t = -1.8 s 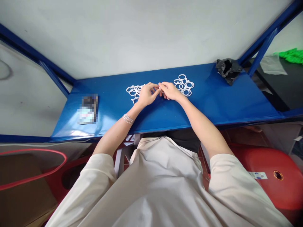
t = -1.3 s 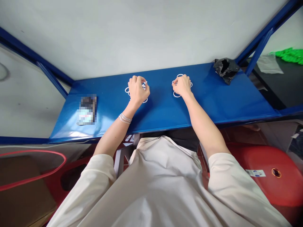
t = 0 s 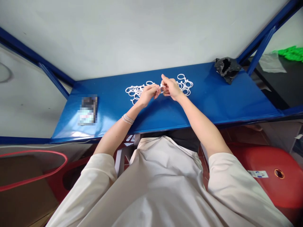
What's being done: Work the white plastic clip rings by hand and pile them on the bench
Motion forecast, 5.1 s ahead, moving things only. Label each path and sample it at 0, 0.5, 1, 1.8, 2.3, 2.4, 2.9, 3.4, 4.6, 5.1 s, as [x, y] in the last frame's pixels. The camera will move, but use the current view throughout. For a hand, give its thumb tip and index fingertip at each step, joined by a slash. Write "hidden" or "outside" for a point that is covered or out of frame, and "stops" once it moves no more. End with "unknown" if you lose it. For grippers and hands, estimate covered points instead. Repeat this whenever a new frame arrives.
white plastic clip ring: [162, 90] [163, 85] [158, 83] [163, 82] [170, 80] [170, 80] [161, 85] [149, 87] [155, 99] [155, 99]
white plastic clip ring: hidden hidden hidden hidden hidden hidden hidden [184, 79] [158, 86] [161, 85]
left hand: [160, 84]/[157, 93] [162, 84]/[161, 91] [156, 81]/[155, 81] [156, 89]/[155, 88] [150, 90]/[149, 89] [150, 89]/[149, 88] [157, 90]/[156, 84] [148, 87]/[149, 85] [158, 83]/[155, 88] [162, 83]/[157, 90]
right hand: [155, 73]/[165, 85] [162, 63]/[168, 81] [154, 82]/[161, 83] [159, 78]/[162, 86] [164, 68]/[170, 81] [165, 68]/[171, 80] [157, 76]/[160, 87] [175, 77]/[179, 76] [154, 83]/[160, 87] [156, 67]/[167, 83]

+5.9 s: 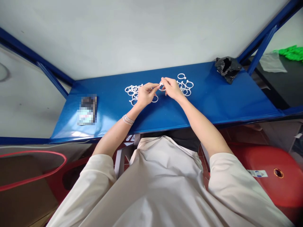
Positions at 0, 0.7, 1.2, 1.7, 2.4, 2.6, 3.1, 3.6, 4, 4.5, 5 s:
white plastic clip ring: [162, 87] [172, 80] [172, 81] [161, 88] [150, 86] hidden hidden hidden hidden hidden hidden
white plastic clip ring: [190, 85] [190, 85] [190, 85] [190, 85] [189, 83] [188, 78] [161, 88] [164, 87] [163, 88] [157, 86] [167, 86]
left hand: [160, 86]/[160, 87] [159, 87]/[159, 88] [158, 88]/[159, 88] [161, 90]/[160, 88] [150, 88]/[149, 85] [153, 89]/[152, 86] [163, 89]/[158, 90] [163, 89]/[160, 92] [163, 89]/[160, 93] [157, 85]/[155, 88] [170, 90]/[166, 93]
right hand: [156, 74]/[162, 85] [168, 63]/[169, 81] [168, 69]/[171, 82] [155, 74]/[158, 88] [187, 83]/[189, 79] [186, 77]/[186, 77] [160, 86]/[161, 86] [160, 87]/[160, 84] [160, 86]/[161, 86] [154, 83]/[160, 87] [164, 66]/[166, 81]

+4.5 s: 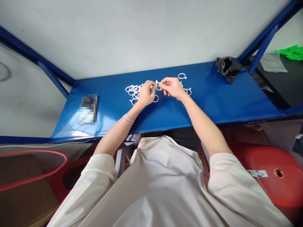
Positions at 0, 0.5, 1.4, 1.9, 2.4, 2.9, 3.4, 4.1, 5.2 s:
white plastic clip ring: [158, 86] [168, 86] [164, 88] [164, 90] [160, 88] [158, 87] [162, 88] [167, 85] [159, 87]
left hand: [158, 84]/[156, 88] [171, 89]/[167, 93] [164, 87]/[161, 88] [164, 89]/[161, 89] [161, 89]/[159, 90] [159, 88]/[155, 94] [159, 88]/[159, 94] [160, 90]/[159, 95] [158, 89]/[156, 96]
right hand: [155, 83]/[161, 86] [165, 66]/[167, 81] [156, 74]/[162, 87] [157, 73]/[159, 91] [158, 80]/[162, 94] [153, 82]/[162, 93] [157, 77]/[164, 94] [162, 79]/[167, 92] [154, 85]/[160, 95]

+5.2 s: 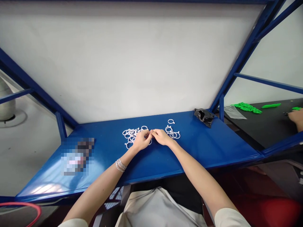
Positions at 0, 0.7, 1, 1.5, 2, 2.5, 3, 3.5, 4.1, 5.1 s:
white plastic clip ring: [171, 122] [171, 122] [169, 124] [165, 121] [151, 129] [151, 130] [149, 137] [150, 133] [151, 130] [156, 130]
left hand: [151, 133]/[149, 138] [147, 136]/[144, 139] [148, 136]/[145, 139] [150, 132]/[148, 133] [151, 131]/[152, 131] [150, 130]/[148, 133] [153, 133]/[142, 139] [150, 130]/[149, 135] [151, 128]/[150, 127] [154, 131]/[151, 131]
right hand: [148, 129]/[153, 137] [175, 123]/[172, 121] [173, 124]/[169, 122] [165, 124]/[163, 123] [153, 130]/[149, 129] [150, 130]/[151, 131] [145, 138]/[155, 139] [147, 131]/[152, 134] [150, 128]/[152, 132] [153, 118]/[154, 129]

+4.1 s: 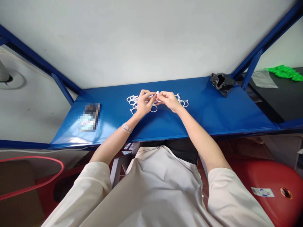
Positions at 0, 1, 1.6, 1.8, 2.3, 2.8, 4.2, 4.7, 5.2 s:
white plastic clip ring: [158, 95] [163, 96] [162, 97] [162, 97] [158, 97] [157, 97] [170, 91] [162, 98] [159, 99]
left hand: [156, 95]/[155, 94] [160, 98]/[157, 98] [161, 103]/[157, 100] [161, 104]/[157, 103] [159, 99]/[155, 98] [157, 96]/[156, 94] [159, 99]/[159, 100] [160, 100]/[159, 98] [157, 97]/[154, 99]
right hand: [155, 94]/[158, 99] [160, 82]/[160, 96] [154, 98]/[156, 95] [155, 100]/[156, 96] [155, 93]/[157, 96] [154, 99]/[154, 95] [164, 79]/[166, 94] [157, 88]/[161, 97] [158, 90]/[159, 94]

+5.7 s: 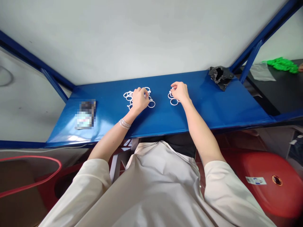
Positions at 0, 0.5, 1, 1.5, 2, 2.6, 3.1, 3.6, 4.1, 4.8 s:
white plastic clip ring: [173, 90] [159, 95] [156, 93] [159, 93] [161, 92] [159, 93] [157, 92] [155, 90] [157, 93] [157, 93]
left hand: [147, 94]/[146, 96] [158, 96]/[155, 94] [155, 90]/[155, 94] [158, 92]/[153, 100] [159, 93]/[158, 101] [161, 95]/[156, 94] [157, 91]/[154, 93] [156, 90]/[154, 92] [158, 92]/[155, 95] [157, 93]/[154, 95]
right hand: [171, 90]/[169, 87] [154, 93]/[154, 91] [151, 90]/[156, 94] [154, 76]/[163, 93] [160, 77]/[167, 91] [153, 83]/[164, 95] [153, 82]/[157, 91] [153, 83]/[156, 94] [152, 84]/[158, 98] [155, 86]/[157, 98]

